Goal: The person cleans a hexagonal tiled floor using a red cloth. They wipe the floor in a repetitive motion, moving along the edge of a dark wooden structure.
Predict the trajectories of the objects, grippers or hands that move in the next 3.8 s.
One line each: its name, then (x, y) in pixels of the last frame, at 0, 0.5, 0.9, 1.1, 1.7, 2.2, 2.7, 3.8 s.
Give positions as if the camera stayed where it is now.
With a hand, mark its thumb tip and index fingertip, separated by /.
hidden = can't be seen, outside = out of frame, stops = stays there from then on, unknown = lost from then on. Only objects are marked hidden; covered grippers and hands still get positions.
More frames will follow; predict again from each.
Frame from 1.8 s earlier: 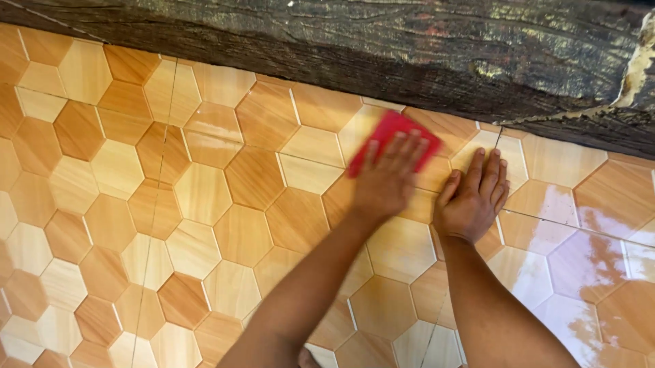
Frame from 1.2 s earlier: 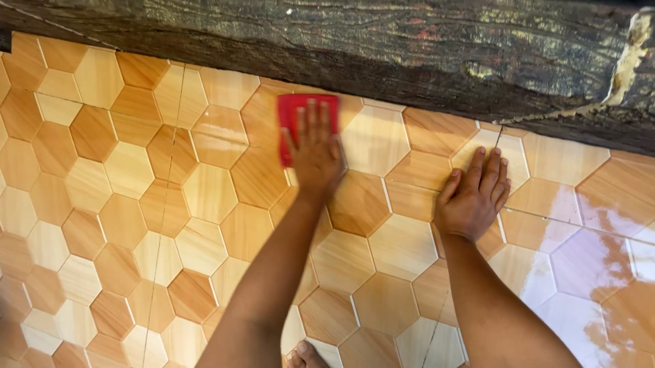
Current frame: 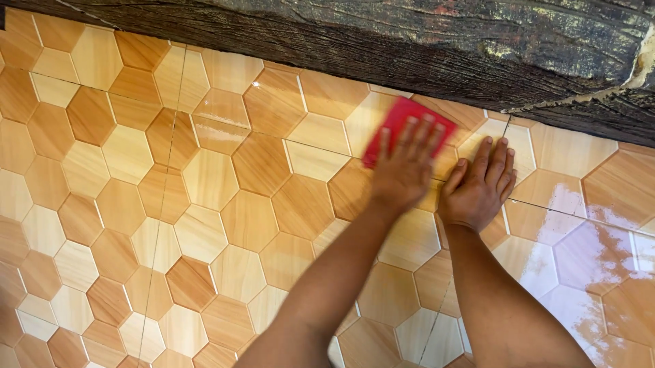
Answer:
red cloth: (408, 137) (354, 123) (329, 125) (420, 142) (369, 127) (407, 137) (297, 106) (265, 126)
left hand: (429, 161)/(441, 126) (378, 147)/(385, 113) (355, 133)/(349, 100) (436, 162)/(446, 127) (387, 148)/(398, 117) (431, 154)/(430, 116) (322, 122)/(320, 90) (290, 134)/(285, 104)

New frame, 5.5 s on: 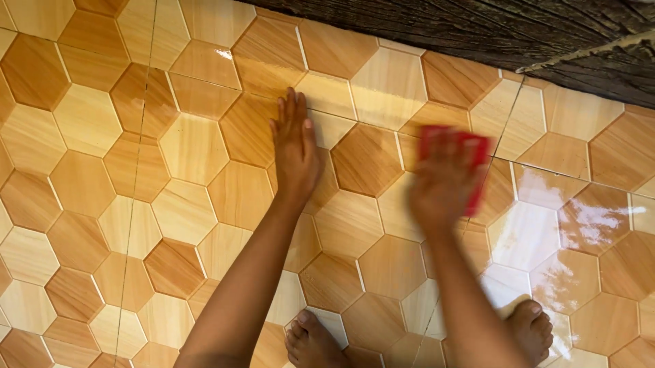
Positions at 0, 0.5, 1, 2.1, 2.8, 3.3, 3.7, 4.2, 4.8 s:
red cloth: (453, 167) (341, 156) (545, 143) (491, 127) (557, 132) (426, 121) (648, 182) (512, 131) outside
left hand: (307, 123)/(302, 95) (295, 129)/(294, 92) (310, 135)/(308, 104) (325, 111)/(317, 80) (324, 105)/(319, 76) (405, 163)/(390, 134) (467, 149)/(467, 116) (464, 149)/(467, 119) (473, 149)/(473, 119)
right hand: (424, 164)/(434, 131) (332, 163)/(325, 132) (503, 134)/(530, 101) (458, 115)/(486, 84) (522, 143)/(526, 106) (394, 140)/(404, 99) (636, 180)/outside (479, 144)/(502, 106) outside

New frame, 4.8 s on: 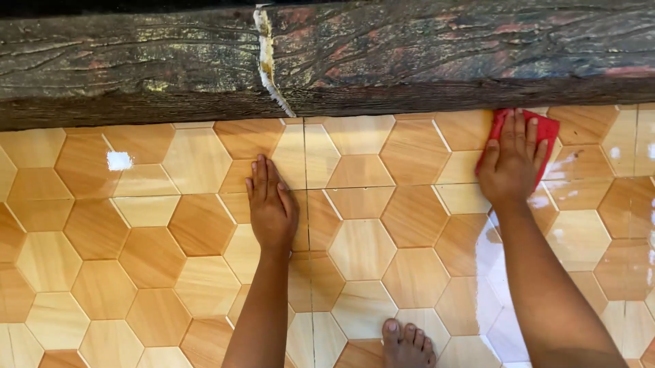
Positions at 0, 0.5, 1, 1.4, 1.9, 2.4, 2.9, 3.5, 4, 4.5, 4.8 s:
red cloth: (519, 147) (316, 155) (502, 151) (330, 155) (507, 144) (304, 143) (512, 156) (298, 200) (547, 170) (339, 154) (524, 156)
left hand: (280, 185)/(270, 160) (282, 186)/(272, 161) (279, 185)/(269, 161) (277, 183)/(269, 159) (278, 182)/(268, 158) (276, 182)/(268, 159) (269, 161)/(262, 134) (254, 174)/(246, 148) (304, 167)/(299, 141) (298, 167)/(291, 140) (312, 167)/(304, 140)
right hand: (493, 144)/(509, 114) (292, 173)/(283, 141) (473, 144)/(498, 116) (309, 166)/(307, 131) (490, 141)/(501, 114) (278, 165)/(275, 128) (469, 149)/(498, 122) (268, 230)/(260, 204) (508, 166)/(537, 140) (318, 172)/(308, 141) (482, 148)/(502, 120)

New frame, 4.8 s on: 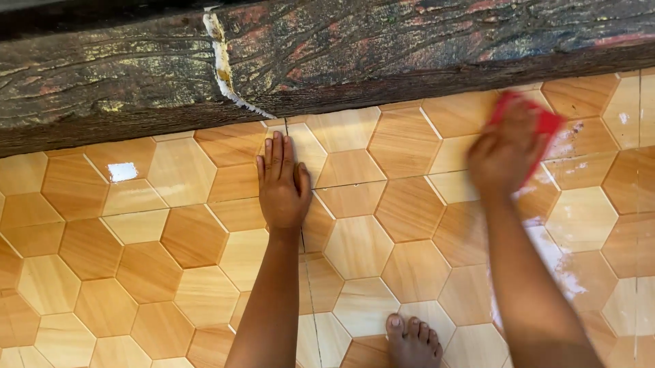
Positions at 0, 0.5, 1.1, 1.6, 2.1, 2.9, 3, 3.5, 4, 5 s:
red cloth: (520, 135) (333, 160) (551, 123) (334, 159) (490, 132) (518, 128) (512, 130) (312, 141) (540, 127) (519, 135)
left hand: (300, 166)/(288, 139) (297, 164)/(290, 139) (297, 161)/(287, 138) (295, 164)/(288, 141) (298, 165)/(290, 140) (294, 165)/(289, 141) (294, 165)/(288, 140) (279, 166)/(267, 138) (299, 169)/(289, 142) (298, 165)/(293, 140)
right hand: (476, 131)/(494, 99) (308, 180)/(306, 142) (520, 116)/(547, 87) (312, 180)/(304, 145) (448, 128)/(471, 97) (487, 125)/(506, 94) (478, 124)/(502, 94) (284, 167)/(273, 139) (504, 117)/(527, 91) (481, 125)/(509, 95)

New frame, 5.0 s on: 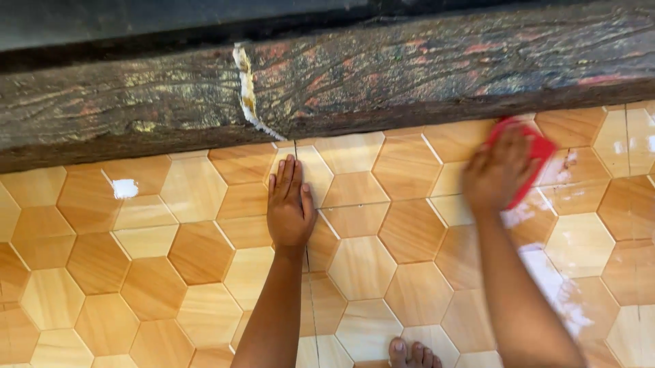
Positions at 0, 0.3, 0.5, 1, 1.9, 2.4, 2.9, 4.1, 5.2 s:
red cloth: (515, 159) (338, 175) (372, 170) (508, 159) (513, 156) (435, 179) (429, 178) (339, 195) (478, 158)
left hand: (303, 184)/(298, 160) (303, 186)/(299, 162) (301, 187)/(298, 162) (300, 184)/(296, 159) (301, 185)/(296, 161) (303, 185)/(293, 160) (303, 186)/(295, 161) (289, 200)/(285, 173) (318, 193)/(313, 166)
right hand: (478, 149)/(504, 122) (311, 192)/(311, 159) (349, 184)/(345, 151) (463, 149)/(493, 123) (476, 154)/(494, 123) (452, 170)/(456, 145) (425, 172)/(421, 150) (317, 209)/(310, 182) (454, 152)/(462, 128)

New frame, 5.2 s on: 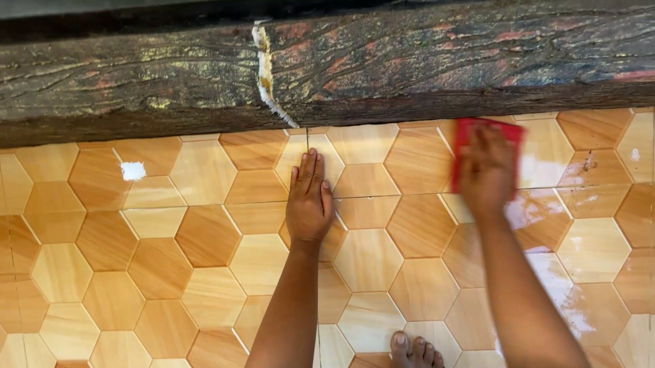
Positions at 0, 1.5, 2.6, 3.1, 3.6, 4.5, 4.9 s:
red cloth: (486, 156) (384, 176) (335, 160) (519, 152) (351, 163) (404, 169) (442, 169)
left hand: (323, 182)/(320, 155) (318, 177)/(315, 152) (301, 175)/(294, 147) (310, 175)/(302, 149) stops
right hand: (462, 149)/(472, 125) (384, 171)/(378, 145) (305, 182)/(299, 150) (490, 147)/(509, 116) (323, 177)/(320, 145) (379, 171)/(387, 141) (416, 168)/(421, 140)

